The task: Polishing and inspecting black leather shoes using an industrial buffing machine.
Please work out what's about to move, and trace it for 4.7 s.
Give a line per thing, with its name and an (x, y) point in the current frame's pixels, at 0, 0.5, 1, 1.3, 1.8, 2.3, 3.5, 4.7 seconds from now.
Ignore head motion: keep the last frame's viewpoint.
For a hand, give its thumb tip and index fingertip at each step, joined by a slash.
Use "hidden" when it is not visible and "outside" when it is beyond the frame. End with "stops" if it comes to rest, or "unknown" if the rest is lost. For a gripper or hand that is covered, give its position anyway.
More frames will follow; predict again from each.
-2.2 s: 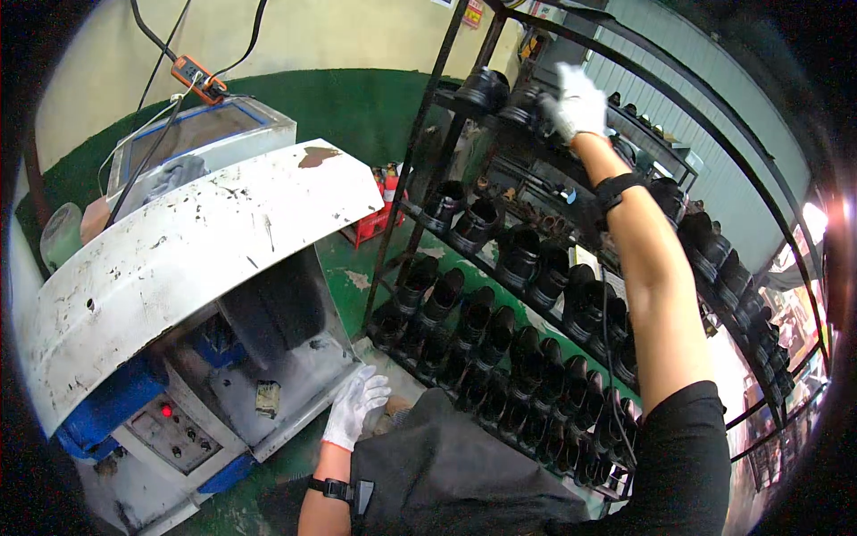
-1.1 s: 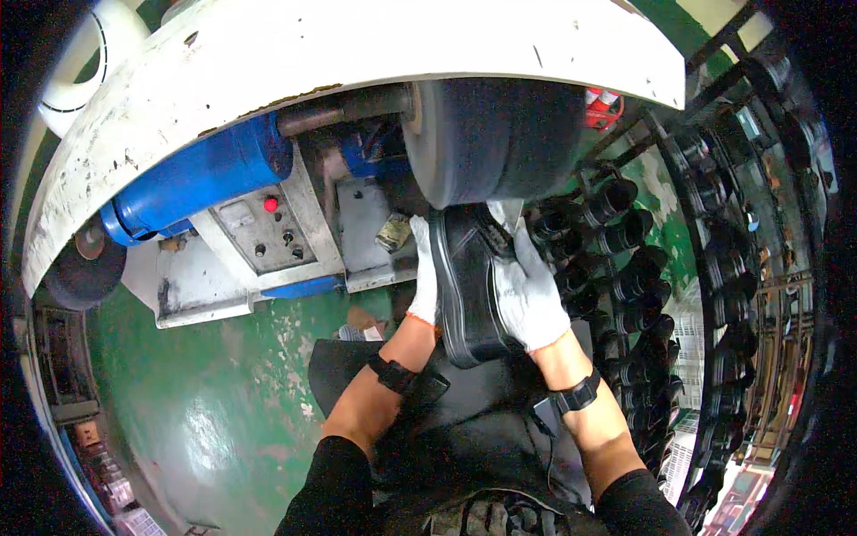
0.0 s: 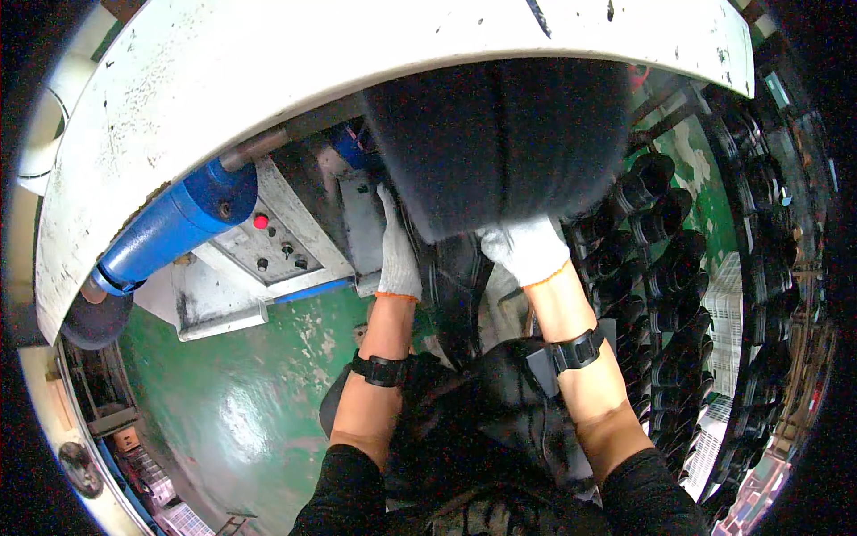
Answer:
black leather shoe: (455, 288) (445, 269) (437, 238) (397, 218) (539, 259) (487, 240) hidden hidden
left hand: (386, 193)/(417, 186) (430, 213)/(455, 200) (395, 187)/(416, 162) (333, 182)/(365, 144) (466, 189)/(486, 174) (416, 208)/(456, 182) (608, 365)/(636, 360) (428, 280)/(465, 249)
right hand: (486, 217)/(478, 187) (519, 205)/(512, 172) (490, 224)/(484, 210) (445, 214)/(446, 169) (554, 197)/(555, 178) (504, 244)/(512, 232) unknown

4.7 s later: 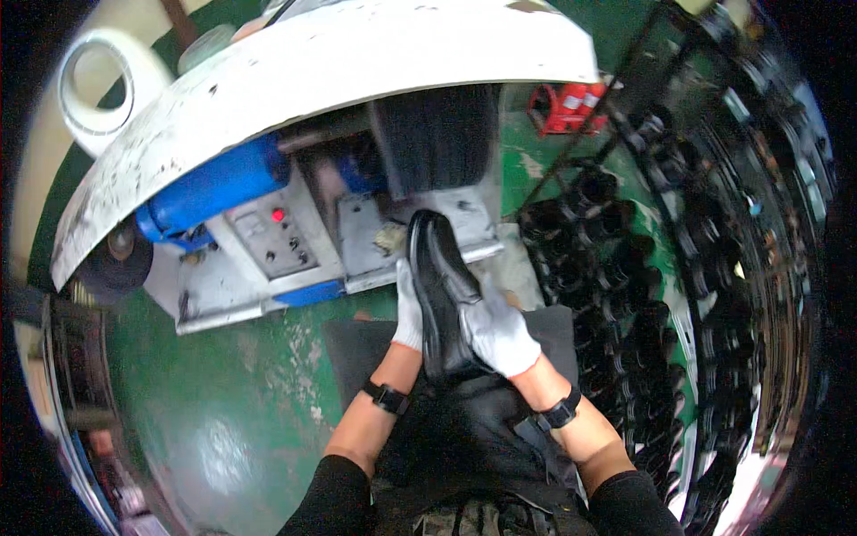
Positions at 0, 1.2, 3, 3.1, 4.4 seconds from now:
black perforated leather loafer: (443, 292) (404, 231) (441, 237) (447, 241) (452, 255)
left hand: (401, 256)/(429, 239) (372, 208)/(395, 212) (373, 200)/(396, 183) (381, 205)/(401, 188) (407, 222)/(487, 220)
right hand: (469, 287)/(454, 295) (435, 229)/(440, 202) (428, 202)/(432, 169) (435, 199)/(439, 167) (439, 325)/(451, 295)

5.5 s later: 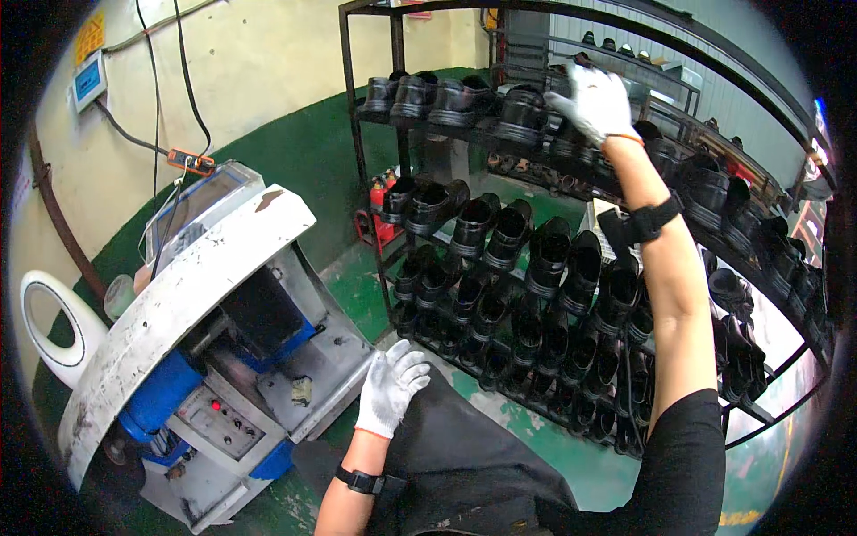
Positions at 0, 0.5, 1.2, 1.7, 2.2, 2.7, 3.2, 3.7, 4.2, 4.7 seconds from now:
black leather shoe: (573, 130) (407, 374) (312, 380) (289, 372) (290, 374) (310, 389) (310, 379) (269, 361) (337, 357) (300, 359)
left hand: (376, 353)/(406, 344) (373, 361)/(409, 342) (276, 365)/(299, 350) (250, 357)/(263, 342) (258, 363)/(274, 359) (275, 367)/(293, 358) (288, 363)/(294, 348) (251, 371)/(260, 352) (298, 347)/(308, 337) (287, 362)/(299, 345)
right hand: (546, 99)/(565, 80) (422, 437)/(448, 421) (317, 353)/(306, 348) (316, 352)/(303, 338) (307, 354)/(296, 335) (320, 346)/(313, 331) (349, 341)/(340, 335) (294, 362)/(285, 339) (320, 324)/(327, 319) (315, 327)/(298, 334)

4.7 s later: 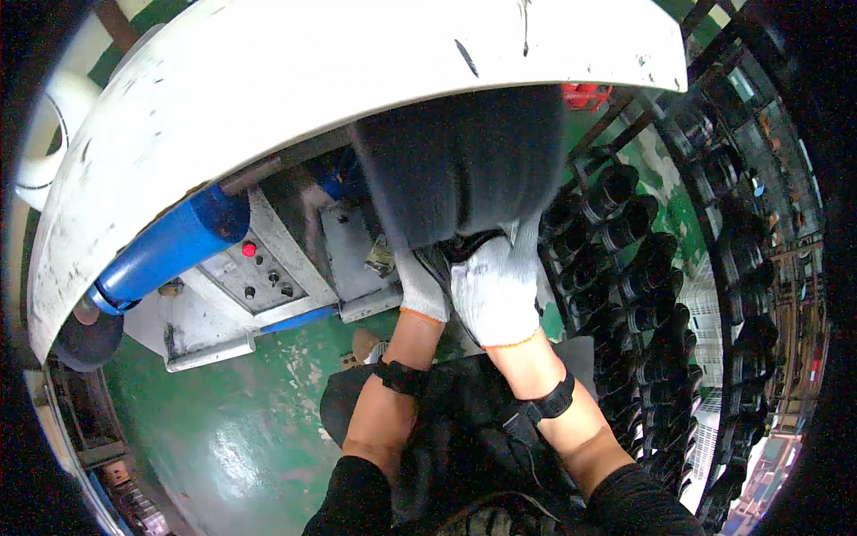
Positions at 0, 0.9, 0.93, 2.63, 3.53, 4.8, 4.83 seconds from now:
black leather shoe: (458, 255) (800, 344) hidden hidden hidden hidden hidden
black perforated leather loafer: hidden hidden hidden (479, 352) (401, 232) (420, 259) (425, 254)
left hand: (410, 221)/(440, 200) (729, 424)/(764, 367) (739, 451)/(770, 392) (404, 268)/(451, 240) (356, 217)/(374, 202) (420, 206)/(429, 183) (408, 205)/(423, 182)
right hand: (537, 236)/(491, 223) (719, 503)/(738, 502) unknown

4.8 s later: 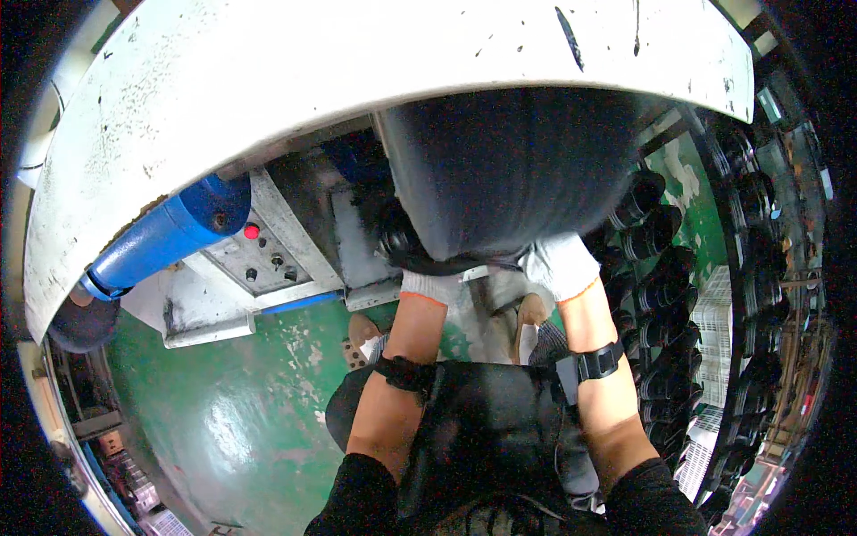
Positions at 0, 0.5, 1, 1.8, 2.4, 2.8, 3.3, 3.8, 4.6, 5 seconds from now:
black perforated leather loafer: (435, 253) (386, 220) (533, 289) (502, 267) (650, 403) hidden hidden hidden hidden hidden
black leather shoe: hidden hidden hidden hidden hidden hidden hidden (720, 505) (473, 294) (441, 266)
left hand: (419, 198)/(437, 174) (340, 206)/(368, 175) (475, 207)/(483, 192) (444, 228)/(512, 212) (620, 378)/(712, 335) (732, 500)/(751, 453) (687, 464)/(694, 446) (648, 428)/(660, 426) (406, 222)/(456, 207) (368, 183)/(402, 171)
right hand: (511, 229)/(507, 195) (421, 244)/(416, 197) (547, 199)/(555, 187) (533, 273)/(510, 236) (612, 507)/(618, 504) unknown

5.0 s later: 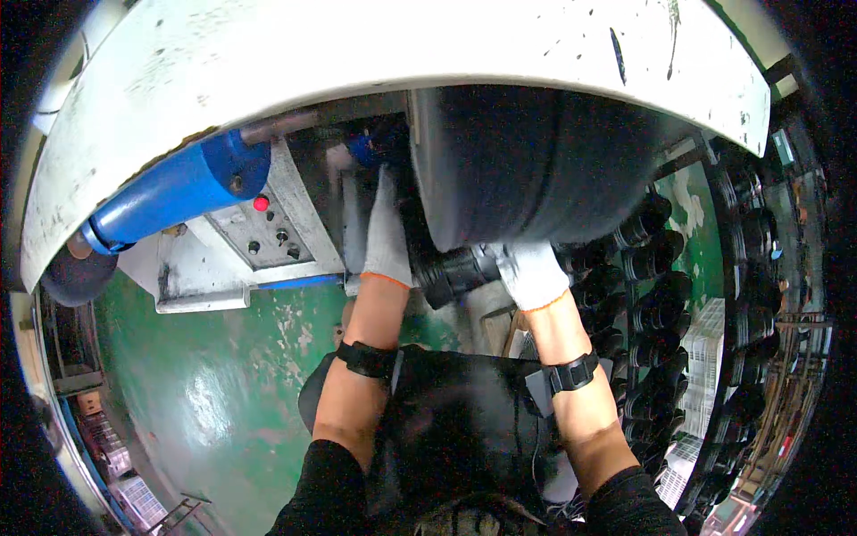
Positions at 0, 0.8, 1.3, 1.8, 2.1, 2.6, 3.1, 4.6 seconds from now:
black leather shoe: (442, 261) (441, 273) (429, 284) (427, 231) (402, 215) (503, 284) (480, 283) hidden
left hand: (381, 169)/(415, 162) (382, 186)/(417, 186) (411, 194)/(435, 185) (405, 187)/(419, 167) (344, 178)/(383, 154) (440, 195)/(458, 179) (417, 207)/(445, 188) (688, 516)/(697, 494)
right hand: (484, 250)/(482, 221) (478, 220)/(484, 182) (502, 205)/(506, 181) (501, 242)/(501, 199) (452, 211)/(451, 170) (515, 204)/(537, 164) (502, 208)/(512, 167) unknown

